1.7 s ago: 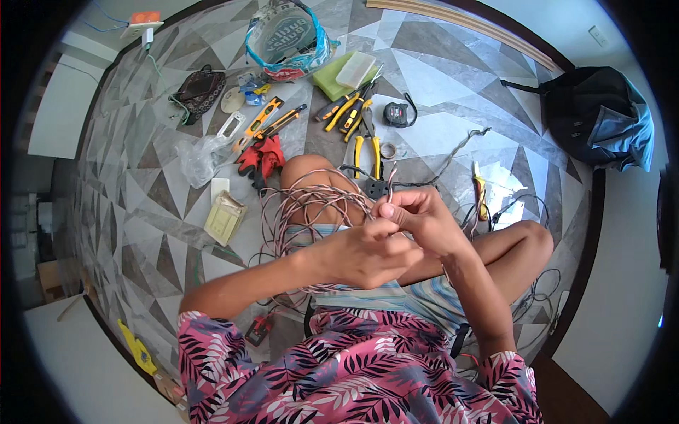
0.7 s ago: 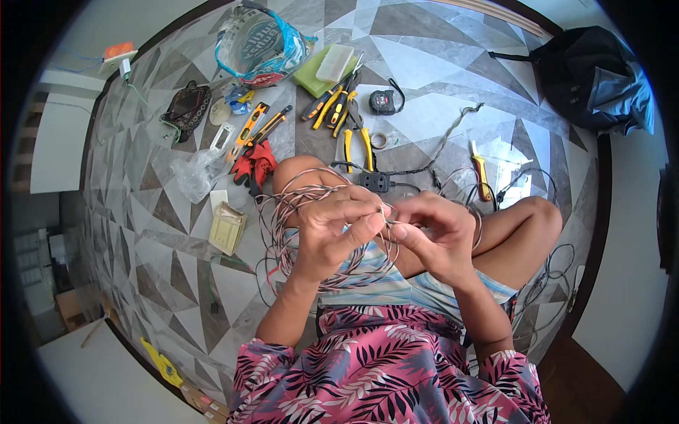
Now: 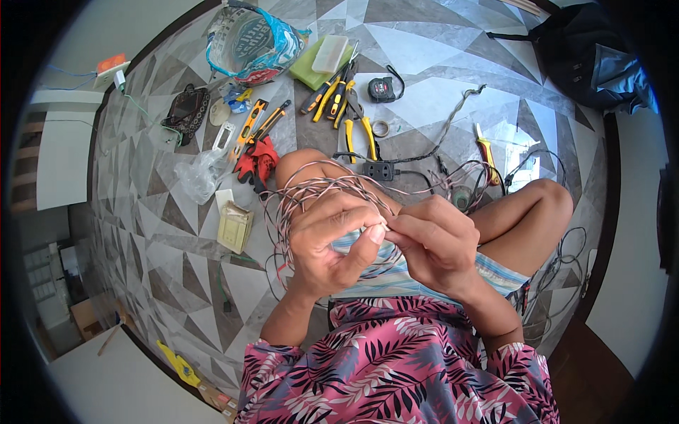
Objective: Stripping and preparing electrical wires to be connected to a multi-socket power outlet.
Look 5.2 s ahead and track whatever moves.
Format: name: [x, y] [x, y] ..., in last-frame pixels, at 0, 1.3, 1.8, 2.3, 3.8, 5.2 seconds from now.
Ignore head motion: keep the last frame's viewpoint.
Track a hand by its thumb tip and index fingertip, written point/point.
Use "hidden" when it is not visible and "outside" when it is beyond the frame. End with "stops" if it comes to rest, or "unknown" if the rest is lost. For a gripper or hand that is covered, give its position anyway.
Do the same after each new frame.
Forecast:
coil of pink and black twisted wire: [318, 223] [324, 223] [328, 219] [326, 220] [339, 218] [316, 232]
left hand: [378, 224]/[378, 217] [406, 228]/[410, 219] [411, 231]/[417, 225] [415, 231]/[416, 224] [409, 197]/[416, 192] [414, 204]/[410, 208]
right hand: [385, 232]/[393, 221] [424, 233]/[423, 231] [430, 237]/[429, 229] [430, 229]/[437, 224] [421, 230]/[410, 220] [428, 203]/[432, 203]

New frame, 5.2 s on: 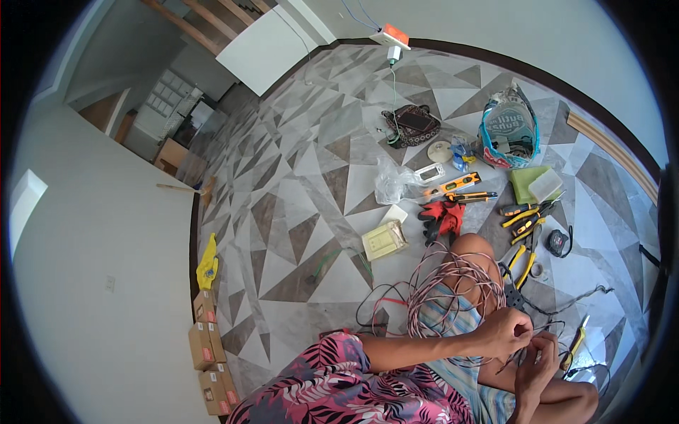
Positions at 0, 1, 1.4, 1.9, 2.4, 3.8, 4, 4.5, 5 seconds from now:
coil of pink and black twisted wire: [456, 302] [487, 306] stops
left hand: [527, 337]/[520, 338] [527, 342]/[526, 342] [525, 335]/[522, 338] [523, 349]/[524, 344] [520, 347]/[520, 344] [510, 362]/[516, 356] [510, 360]/[516, 356] [519, 347]/[521, 343] [523, 343]/[525, 343]
right hand: [533, 343]/[536, 344] [524, 355]/[535, 349] [517, 353]/[527, 347] [527, 358]/[512, 366] [513, 357]/[517, 353] [521, 355]/[528, 354] [516, 349]/[522, 361] [523, 350]/[527, 349] [524, 356]/[531, 351]

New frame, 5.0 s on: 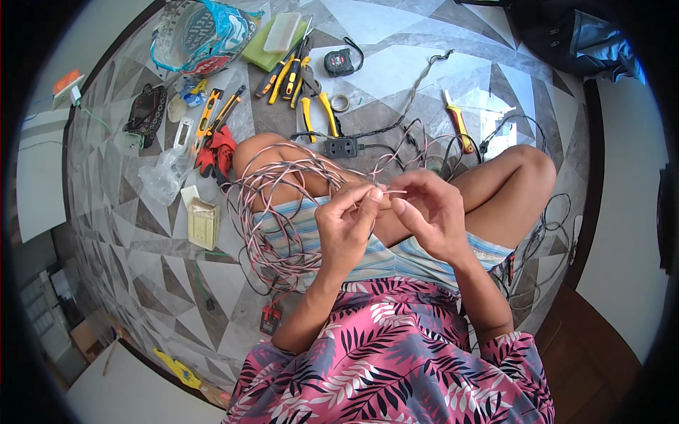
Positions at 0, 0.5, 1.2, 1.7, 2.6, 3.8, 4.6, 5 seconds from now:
left hand: [377, 193]/[382, 188] [365, 185]/[370, 193] [343, 176]/[355, 185] [376, 207]/[387, 216] [391, 219]/[391, 224] [387, 199]/[386, 195] [382, 201]/[381, 193] [372, 192]/[372, 192]
right hand: [394, 204]/[398, 191] [379, 207]/[382, 200] [378, 215]/[382, 208] [397, 243]/[360, 204] [385, 207]/[402, 210] [400, 201]/[398, 193] [400, 201]/[397, 194] [385, 206]/[388, 199]

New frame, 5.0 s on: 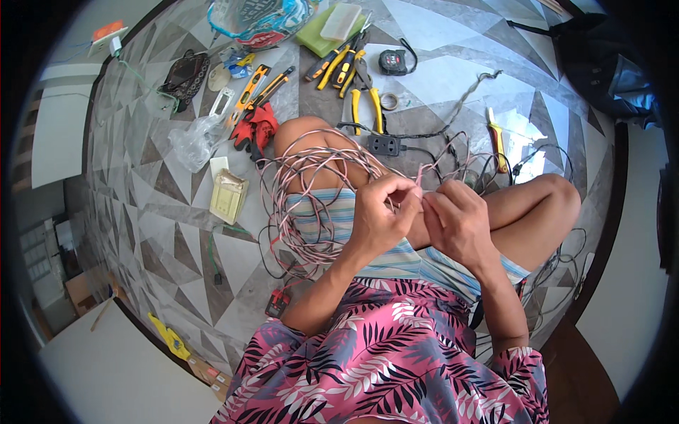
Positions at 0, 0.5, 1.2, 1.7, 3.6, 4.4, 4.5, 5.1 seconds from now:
coil of pink and black twisted wire: [320, 197] [332, 197] [330, 197] [329, 199] [330, 197] [338, 193] stops
left hand: [416, 192]/[415, 192] [400, 177]/[407, 183] [424, 200]/[432, 208] [409, 191]/[418, 200] [415, 208]/[423, 197] [405, 192]/[412, 196] [403, 197]/[411, 201] [404, 194]/[408, 195]
right hand: [426, 208]/[431, 202] [426, 213]/[428, 207] [423, 216]/[434, 195] [427, 221]/[433, 213] [422, 217]/[424, 205] [416, 213]/[419, 204] [418, 218]/[420, 208] [416, 221]/[417, 212]

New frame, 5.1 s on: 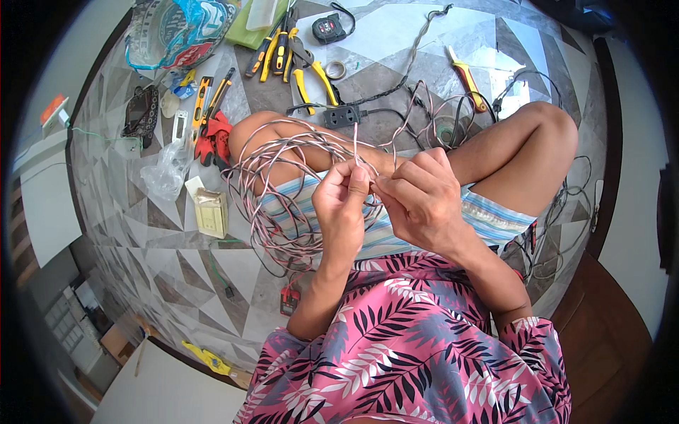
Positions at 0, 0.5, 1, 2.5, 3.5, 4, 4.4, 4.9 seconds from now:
coil of pink and black twisted wire: [293, 191] [297, 192] [290, 191] [312, 157] [318, 153] [305, 171] [307, 167] [314, 164]
small red multimeter with test leads: [289, 300] [289, 300] [289, 300] [279, 303] [312, 362] [312, 362] hidden hidden
left hand: [363, 168]/[369, 167] [350, 164]/[360, 166] [375, 222]/[369, 204] [290, 291]/[268, 281] [292, 292]/[284, 290] [270, 290]/[263, 285] [252, 283]/[249, 279] [225, 252]/[221, 246]
right hand: [384, 193]/[381, 184] [387, 204]/[381, 191] [397, 194]/[394, 186] [331, 202]/[328, 186] [331, 194]/[320, 171] [319, 231]/[305, 233] [340, 194]/[327, 191] [458, 60]/[457, 54]

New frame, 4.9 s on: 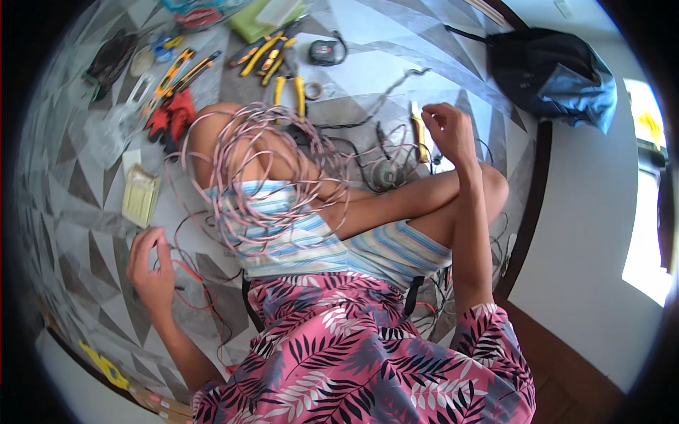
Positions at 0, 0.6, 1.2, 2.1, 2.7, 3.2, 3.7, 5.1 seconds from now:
coil of pink and black twisted wire: [271, 175] [271, 175] [271, 175] [278, 167] [274, 159] [288, 155] [289, 157] hidden
red and black wire stripper: hidden [453, 266] [450, 266] [395, 203] [364, 165] [437, 136] [426, 151] [395, 175]
left hand: [157, 238]/[156, 230] [178, 195]/[178, 186] [259, 191]/[261, 183] [326, 215]/[328, 205] [347, 169]/[349, 149] [370, 146]/[369, 138] [373, 158]/[375, 152] unknown
right hand: [426, 115]/[426, 111] [515, 203]/[514, 205] [441, 272]/[455, 268] [369, 217]/[368, 197] [362, 155]/[368, 133] [396, 149]/[395, 140] [390, 150]/[398, 133] [376, 198]/[361, 185]

